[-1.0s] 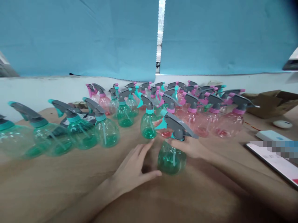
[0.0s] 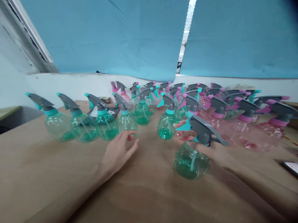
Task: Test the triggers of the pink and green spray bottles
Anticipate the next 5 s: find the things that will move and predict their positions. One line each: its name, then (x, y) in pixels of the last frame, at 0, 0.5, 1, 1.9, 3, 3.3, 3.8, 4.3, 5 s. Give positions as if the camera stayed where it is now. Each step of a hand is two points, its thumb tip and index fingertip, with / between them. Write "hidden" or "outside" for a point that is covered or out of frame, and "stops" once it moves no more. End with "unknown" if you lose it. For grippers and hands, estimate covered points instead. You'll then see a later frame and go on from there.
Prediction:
green spray bottle with grey and teal trigger: (194, 153) (191, 153) (182, 150) hidden (202, 155) (202, 156) (199, 157) (198, 158) (202, 157)
left hand: (137, 140)/(135, 133) (132, 127)/(118, 116) (134, 133)/(122, 120) (173, 167)/(171, 150) (171, 166)/(170, 149) stops
right hand: (188, 143)/(182, 139) (184, 140)/(179, 138) (175, 137)/(170, 137) unknown

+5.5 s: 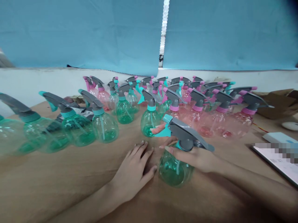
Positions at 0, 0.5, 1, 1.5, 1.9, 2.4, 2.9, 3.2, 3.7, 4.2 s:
right hand: (167, 149)/(155, 141) (167, 148)/(157, 141) (168, 147)/(164, 149) (169, 148)/(161, 146) (169, 148)/(161, 147) (174, 151)/(169, 155) (170, 148)/(161, 150) (170, 148)/(155, 138) stops

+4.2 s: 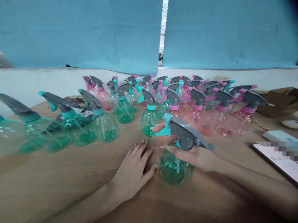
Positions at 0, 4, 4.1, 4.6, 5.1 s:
right hand: (169, 147)/(155, 137) (171, 146)/(173, 152) (171, 146)/(173, 152) (165, 143)/(159, 126) unknown

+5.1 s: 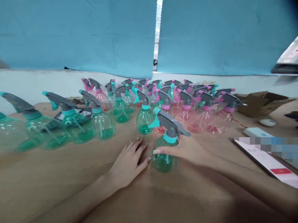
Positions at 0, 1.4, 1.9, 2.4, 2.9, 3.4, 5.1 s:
green spray bottle with grey and teal trigger: (145, 116) (145, 116) (145, 116) (145, 117) (149, 129) (174, 156) hidden
left hand: (148, 159)/(147, 145) (115, 174)/(119, 158) (123, 167)/(125, 153) (131, 159)/(133, 147) (138, 158)/(137, 143) (171, 180)/(166, 144) (154, 159)/(156, 140)

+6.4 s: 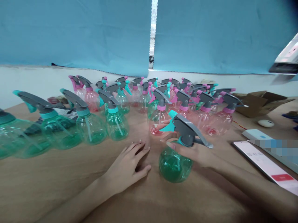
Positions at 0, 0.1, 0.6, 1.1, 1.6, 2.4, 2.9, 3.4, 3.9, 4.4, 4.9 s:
right hand: (166, 144)/(166, 148) (165, 143)/(165, 148) (167, 143)/(167, 150) (170, 143)/(170, 146) (170, 144)/(169, 150) (169, 144)/(167, 148) (169, 144)/(169, 151) (172, 144)/(172, 150) (170, 145)/(169, 150) (169, 145)/(169, 152) (165, 145)/(160, 139)

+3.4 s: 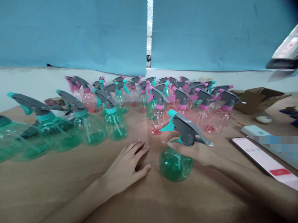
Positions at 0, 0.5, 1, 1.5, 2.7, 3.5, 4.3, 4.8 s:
right hand: (171, 143)/(171, 149) (169, 143)/(167, 149) (167, 144)/(168, 151) (164, 144)/(159, 138) (166, 144)/(162, 142) (173, 150)/(168, 151) (166, 146)/(163, 151) (166, 146)/(163, 149)

